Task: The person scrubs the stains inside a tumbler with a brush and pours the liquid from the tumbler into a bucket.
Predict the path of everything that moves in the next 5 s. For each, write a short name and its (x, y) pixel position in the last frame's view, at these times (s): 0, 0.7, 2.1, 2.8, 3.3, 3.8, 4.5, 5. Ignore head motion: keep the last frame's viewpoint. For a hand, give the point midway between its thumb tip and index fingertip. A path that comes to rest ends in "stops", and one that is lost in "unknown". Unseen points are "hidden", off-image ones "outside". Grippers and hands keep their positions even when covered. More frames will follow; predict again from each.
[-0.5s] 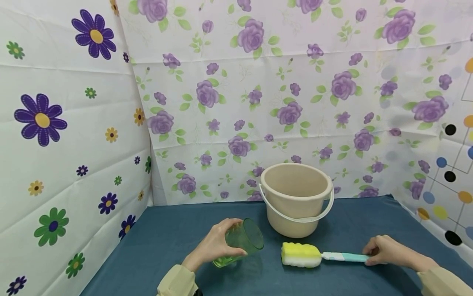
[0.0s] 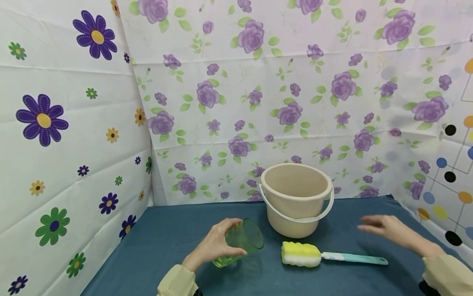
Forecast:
green translucent tumbler: (239, 243) (237, 242) (225, 238) (248, 202) (255, 187) (256, 172) (253, 169) (259, 160)
left hand: (242, 232) (240, 231) (224, 223) (244, 189) (252, 173) (260, 166) (266, 167) (271, 161)
right hand: (353, 222) (330, 180) (317, 177) stops

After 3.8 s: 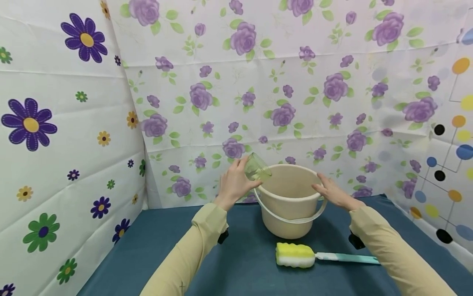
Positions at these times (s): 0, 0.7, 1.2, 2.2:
green translucent tumbler: (249, 173) (247, 170) (253, 162) (240, 190)
left hand: (253, 168) (259, 168) (264, 162) (240, 181)

